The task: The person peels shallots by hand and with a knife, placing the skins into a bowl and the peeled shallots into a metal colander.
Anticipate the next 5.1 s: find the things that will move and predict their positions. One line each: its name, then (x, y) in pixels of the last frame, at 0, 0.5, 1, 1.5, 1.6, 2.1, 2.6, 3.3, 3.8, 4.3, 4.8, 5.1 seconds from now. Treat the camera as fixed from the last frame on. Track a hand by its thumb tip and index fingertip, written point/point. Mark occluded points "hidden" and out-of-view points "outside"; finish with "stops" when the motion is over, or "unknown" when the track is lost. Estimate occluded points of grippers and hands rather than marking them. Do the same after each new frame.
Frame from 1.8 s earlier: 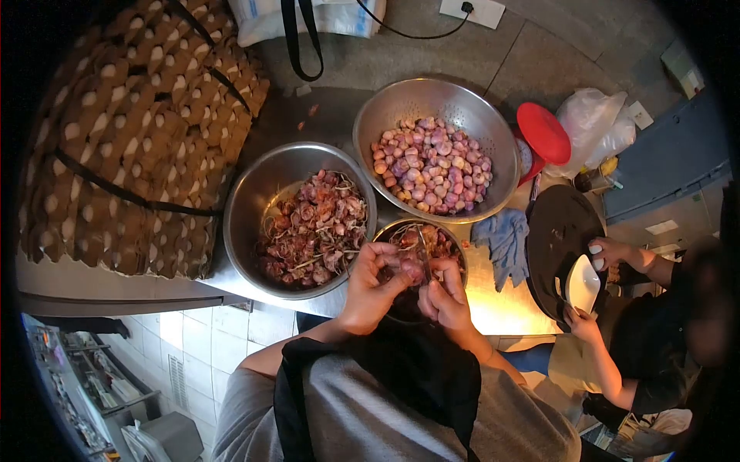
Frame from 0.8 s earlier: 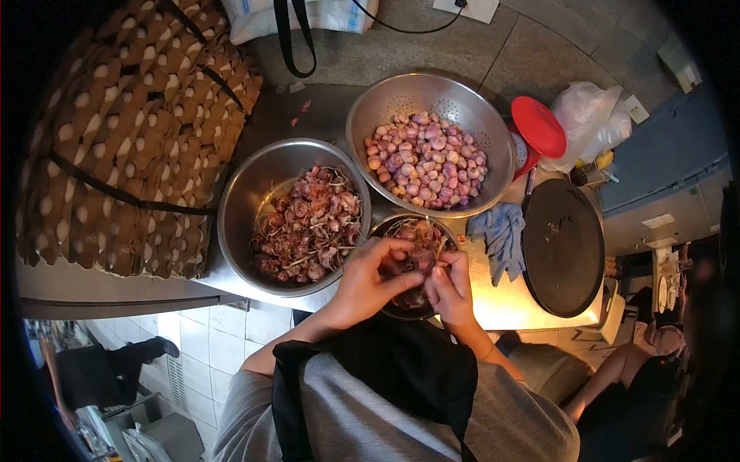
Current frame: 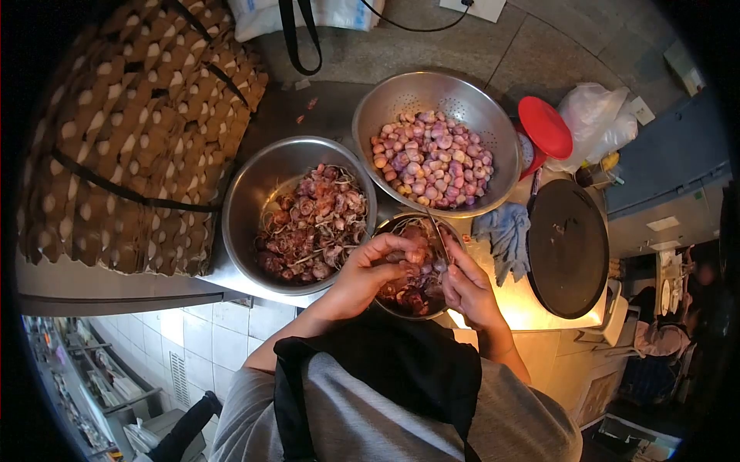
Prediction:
small kitchen knife: (439, 240) (422, 260) (422, 256) (425, 250) (434, 249) (418, 250) (431, 250) (429, 246) (440, 245) (436, 247) (443, 238) (426, 250)
left hand: (406, 263)/(412, 249) (406, 258)/(399, 242) (416, 272)/(396, 245) (410, 263)/(389, 241) (410, 262)/(392, 240) (413, 264)/(394, 244) (412, 264)/(393, 244) (413, 260)/(412, 246) stops
right hand: (451, 266)/(444, 239) (435, 284)/(428, 250) (432, 283)/(426, 256) (434, 279)/(427, 252) (446, 273)/(429, 250) (430, 279)/(430, 250) (441, 273)/(426, 252) (434, 273)/(431, 246) (448, 274)/(440, 244) (448, 269)/(430, 249) (453, 264)/(449, 237) (435, 279)/(428, 248)

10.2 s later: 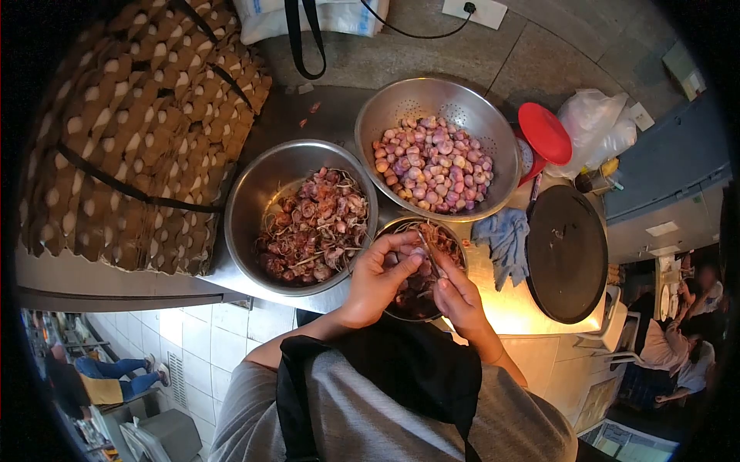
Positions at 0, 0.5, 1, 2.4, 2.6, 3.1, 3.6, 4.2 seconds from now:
small kitchen knife: (429, 252) (428, 251) (436, 249) (427, 252) (426, 249) (453, 240) (439, 247) (434, 250)
left hand: (418, 259)/(414, 240) (418, 262)/(404, 235) (417, 259)/(411, 240) (415, 259)/(417, 236) (416, 259)/(416, 236) (410, 218)/(416, 203) (322, 148)/(323, 135) (304, 231)/(304, 199)
right hand: (442, 282)/(431, 254) (439, 280)/(430, 254) (448, 272)/(433, 250) (439, 283)/(432, 258) (440, 281)/(431, 259) (459, 268)/(455, 242) (446, 269)/(441, 241) (438, 272)/(433, 245)

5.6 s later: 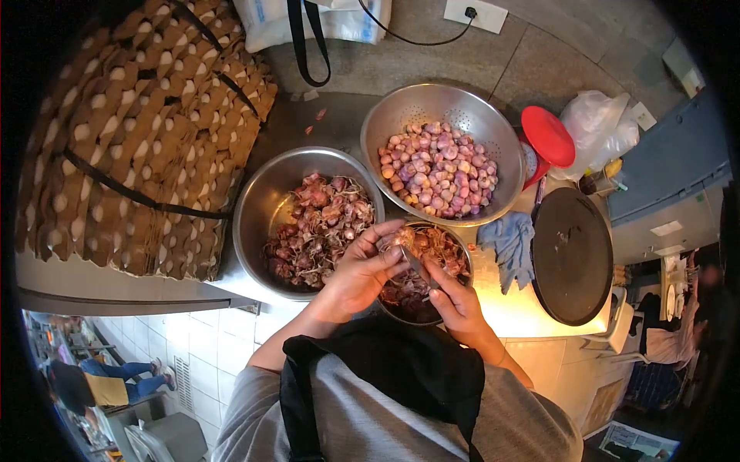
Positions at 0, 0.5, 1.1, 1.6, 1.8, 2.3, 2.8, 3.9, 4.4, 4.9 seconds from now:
small kitchen knife: (416, 266) (420, 265) (438, 245) (430, 251) (430, 250) (436, 246) (475, 234) (455, 243) (442, 254) (438, 251)
small purple shallot: (401, 240) (410, 250) (424, 262) (423, 270) (417, 268) (411, 263) hidden hidden (428, 251) (429, 258)
left hand: (395, 249)/(399, 223) (405, 258)/(407, 235) (426, 274)/(423, 249) (422, 256)/(423, 250) (416, 250)/(418, 247) (402, 240)/(417, 236) (395, 249)/(402, 240) (339, 227)/(337, 208) (417, 250)/(420, 239) (428, 269)/(422, 253)
right hand: (433, 292)/(429, 262) (434, 291)/(432, 262) (447, 269)/(440, 258) (439, 274)/(431, 258) (448, 270)/(428, 258) (449, 268)/(432, 250) (480, 259)/(469, 240) (471, 267)/(451, 244) (449, 282)/(445, 249) (446, 278)/(441, 254)

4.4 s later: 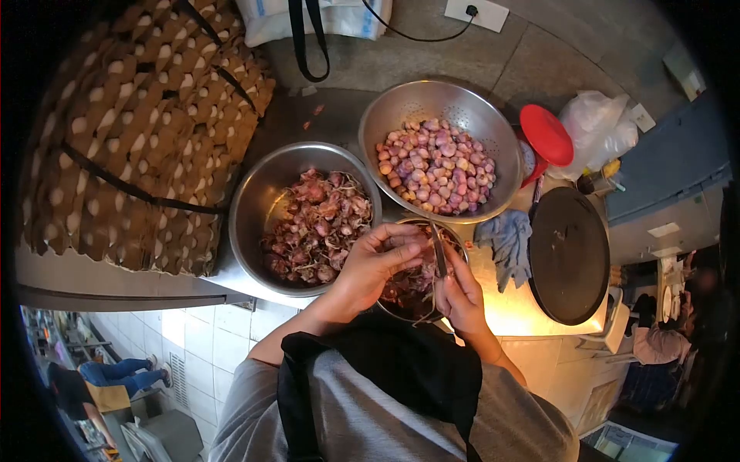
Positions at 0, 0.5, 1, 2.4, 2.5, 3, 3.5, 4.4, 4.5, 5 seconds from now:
left hand: (415, 246)/(418, 235) (425, 266)/(420, 249) (419, 260)/(421, 244) (420, 256)/(410, 228) (420, 257)/(405, 225) (415, 253)/(404, 229) (417, 252)/(404, 229) (414, 250)/(415, 231) (413, 248)/(418, 230) (410, 247)/(414, 235)
right hand: (447, 279)/(443, 245) (444, 275)/(439, 251) (455, 264)/(442, 259) (444, 276)/(434, 247) (442, 277)/(433, 248) (448, 265)/(440, 239) (438, 274)/(433, 243) (450, 263)/(439, 240) (452, 263)/(442, 238) (437, 275)/(431, 246)

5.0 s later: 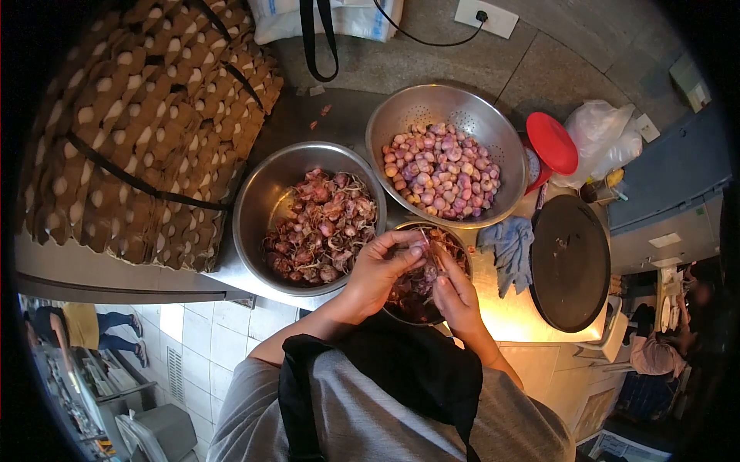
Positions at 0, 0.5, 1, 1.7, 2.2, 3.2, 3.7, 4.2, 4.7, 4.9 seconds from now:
small kitchen knife: (431, 251) (442, 245) (435, 247) (441, 244) (453, 242) (436, 245) (452, 241) (429, 253) (429, 251) (444, 244)
right hand: (440, 279)/(435, 250) (449, 269)/(445, 244) (445, 276)/(437, 248) (451, 269)/(440, 246) (459, 267)/(452, 242) (442, 277)/(435, 251) (456, 265)/(454, 239) (438, 277)/(441, 244) (439, 278)/(439, 246) (451, 271)/(445, 245)

